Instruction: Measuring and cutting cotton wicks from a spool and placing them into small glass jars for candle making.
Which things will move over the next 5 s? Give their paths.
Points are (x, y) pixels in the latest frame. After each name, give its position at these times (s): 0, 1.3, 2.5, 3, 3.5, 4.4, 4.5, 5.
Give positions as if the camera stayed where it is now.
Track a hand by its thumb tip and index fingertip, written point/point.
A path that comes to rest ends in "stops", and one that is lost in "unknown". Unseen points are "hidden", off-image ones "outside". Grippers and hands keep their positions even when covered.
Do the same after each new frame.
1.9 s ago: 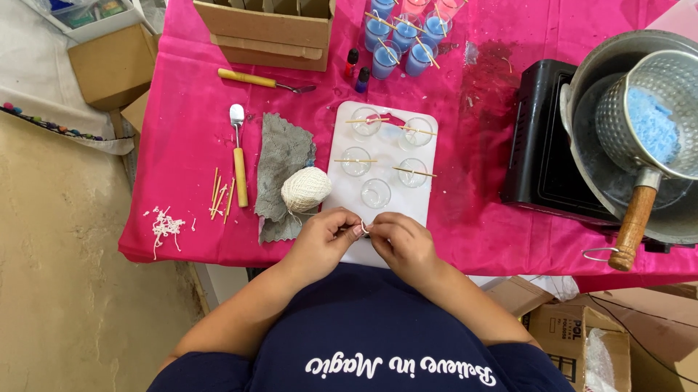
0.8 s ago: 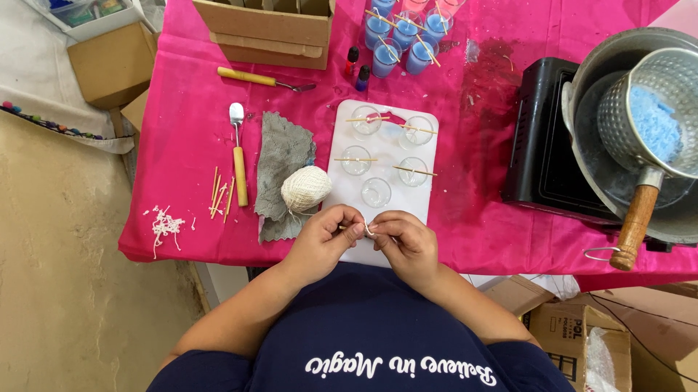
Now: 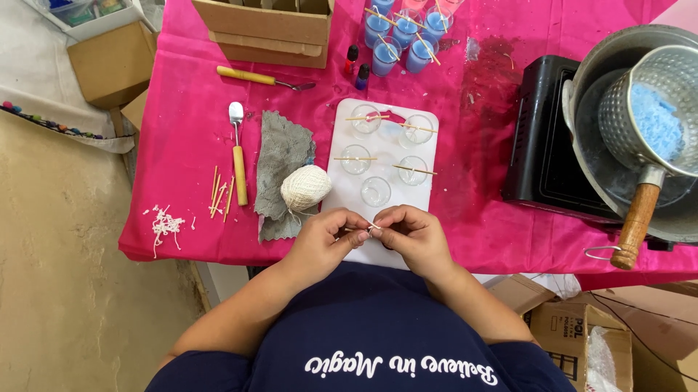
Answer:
thin wooden stick: hidden (378, 237) (387, 228) (386, 228) (374, 223) (373, 227) stops
right hand: (371, 234)/(379, 229) (370, 226)/(379, 222) (379, 228)/(391, 223) (375, 228)/(400, 225) (378, 222)/(400, 217) (393, 208)/(380, 221) (376, 220)/(368, 225) (367, 220)/(368, 222)

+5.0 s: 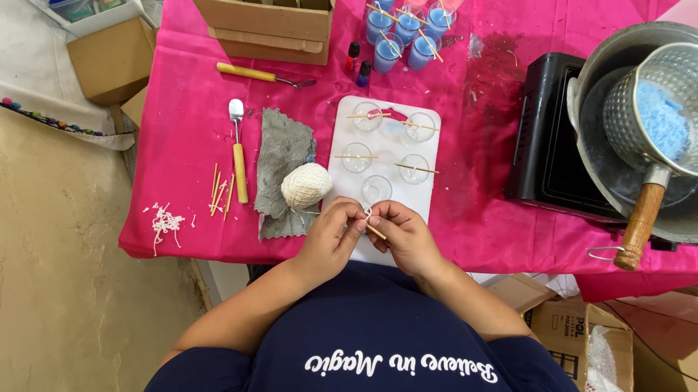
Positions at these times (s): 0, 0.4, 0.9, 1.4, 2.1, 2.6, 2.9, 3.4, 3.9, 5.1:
thin wooden stick: (373, 230) (373, 233) (374, 232) (366, 236) (365, 237) (360, 233) (362, 237) (361, 237) (360, 240) (367, 235)
white cotton wick: (368, 215) (371, 218) (369, 217) (363, 222) (361, 221) (363, 221) (367, 227) (362, 228) (364, 234) (361, 229)
left hand: (363, 219)/(362, 220) (366, 219)/(365, 222) (367, 220)/(365, 221) (363, 230)/(360, 219) (360, 228)/(356, 221) (362, 233)/(360, 223) (361, 232)/(358, 225) (359, 232)/(353, 226) (358, 233)/(361, 219) (352, 225)/(354, 225)
right hand: (369, 219)/(369, 221) (379, 215)/(377, 220) (370, 221)/(378, 215) (365, 230)/(370, 223) (364, 230)/(366, 221) (361, 224)/(364, 223) (363, 232)/(368, 230) (365, 229)/(368, 227) (368, 230)/(369, 236) (372, 229)/(375, 232)

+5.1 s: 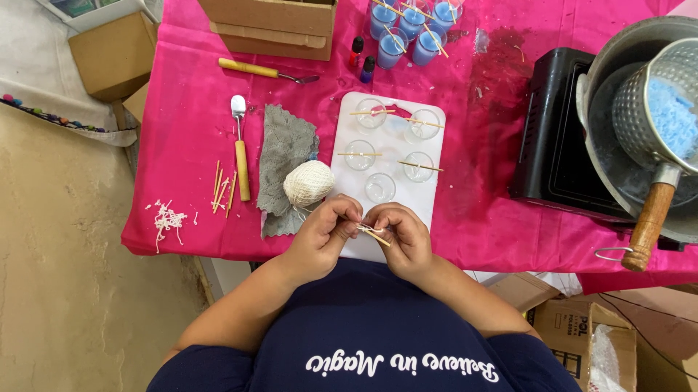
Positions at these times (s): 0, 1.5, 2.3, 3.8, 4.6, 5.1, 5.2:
thin wooden stick: (371, 233) (358, 211) (357, 214) (358, 214) (357, 219) stops
white cotton wick: (364, 226) (361, 212) (367, 215) (359, 219) stops
left hand: (356, 222)/(357, 222) (357, 222)/(357, 206) (358, 215)/(358, 215) (363, 220)/(359, 216) (350, 224)/(352, 226) (350, 227)/(353, 227) (350, 223)/(357, 223)
right hand: (376, 227)/(379, 230) (371, 221)/(371, 198) (364, 221)/(377, 182) (361, 219)/(362, 214) (363, 224)/(364, 220) (365, 223)/(364, 223) (366, 218)/(365, 219)

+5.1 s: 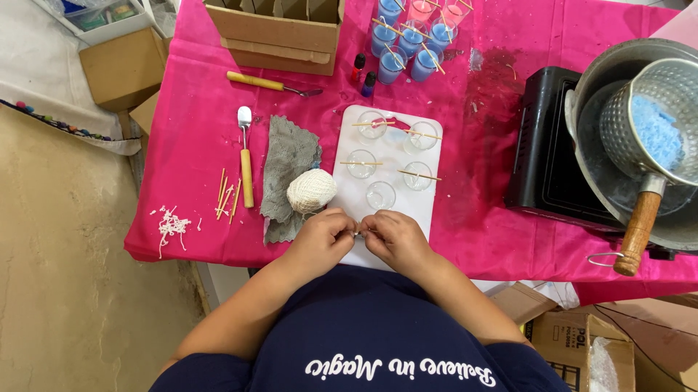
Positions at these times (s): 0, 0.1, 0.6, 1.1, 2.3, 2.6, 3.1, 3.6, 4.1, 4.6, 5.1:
thin wooden stick: (358, 232) (360, 230) (362, 221) (368, 212) (388, 207) (390, 209) (388, 210) (377, 199) (363, 195) (359, 195) (364, 202)
white cotton wick: (357, 233) (360, 232) (364, 224) (374, 219) (391, 205) (391, 205) (391, 206) (386, 202) (380, 206) (382, 206) (390, 213)
small clear glass jar: (381, 196) (381, 196) (381, 196) (381, 196) (379, 195) (377, 200) (376, 203) (374, 205) (376, 207) stops
left hand: (351, 234)/(355, 235) (352, 231)/(358, 230) (364, 229)/(361, 221) (365, 219)/(367, 211) (379, 211)/(388, 204) (383, 215)/(389, 207) (384, 217)/(392, 207) (380, 210)/(379, 194) (365, 209)/(363, 189) (361, 209)/(360, 189) (367, 217)/(363, 198)
right hand: (365, 230)/(364, 230) (367, 226)/(366, 227) (369, 225)/(369, 223) (377, 223)/(377, 222) (392, 207)/(394, 204) (393, 208)/(394, 206) (391, 208)/(393, 206) (391, 214)/(393, 213) (394, 218)/(397, 217) stops

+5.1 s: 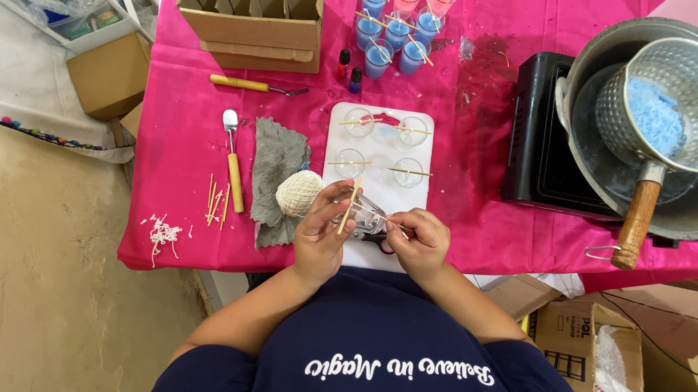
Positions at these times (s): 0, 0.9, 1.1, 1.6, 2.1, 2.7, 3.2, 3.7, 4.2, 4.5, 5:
thin wooden stick: (349, 206) (380, 218) (386, 211) (370, 236) (351, 257) (324, 244) (318, 243) (321, 248) (324, 252) stops
white cotton wick: (376, 216) (399, 215) (401, 215) (378, 226) (368, 227) (346, 219) (340, 214) (329, 204) (347, 218) (347, 218) (339, 226)
left hand: (353, 221)/(347, 202) (377, 216)/(370, 187) (377, 224)/(372, 195) (377, 229)/(378, 225) (367, 231)/(366, 232) (348, 222)/(350, 218) (342, 217)/(343, 211) (326, 207)/(325, 202) (342, 220)/(341, 217) stops
right hand: (385, 219)/(389, 219) (404, 212)/(408, 212) (402, 216)/(405, 214) (383, 224)/(384, 225) (376, 225)/(375, 229) (386, 248)/(383, 238) (391, 257)/(396, 247) (386, 284)/(382, 248) (375, 282)/(375, 245) stops

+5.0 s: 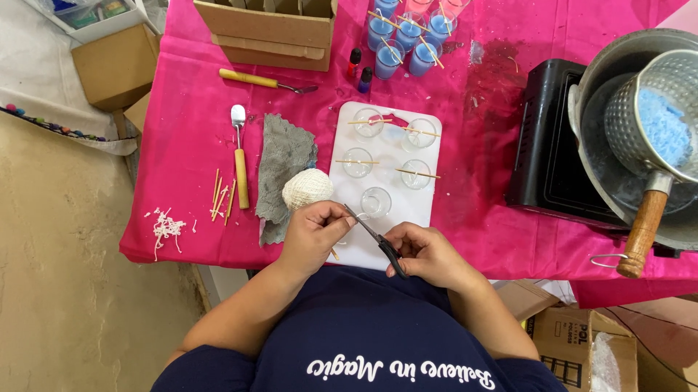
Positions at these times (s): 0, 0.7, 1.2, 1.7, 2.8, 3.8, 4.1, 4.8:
thin wooden stick: (334, 253) (346, 234) (362, 232) (379, 219) (374, 211) (386, 197) (377, 200) (377, 200)
white cotton wick: (348, 223) (334, 217) (355, 228) (379, 221) (383, 215) (388, 200) (379, 202) (375, 201)
left hand: (352, 220)/(352, 219) (338, 194)/(340, 194) (357, 207)/(351, 206) (360, 214)/(368, 199) (390, 226)/(385, 221) (378, 223)/(363, 196) (358, 203)/(356, 192) (363, 214)/(359, 185)
right hand: (383, 277)/(385, 246) (381, 252)/(381, 245) (375, 238)/(373, 225) (406, 215)/(404, 212) (394, 214)/(394, 214) (406, 201)/(407, 200) (393, 202)/(393, 200) (386, 211)/(395, 193)

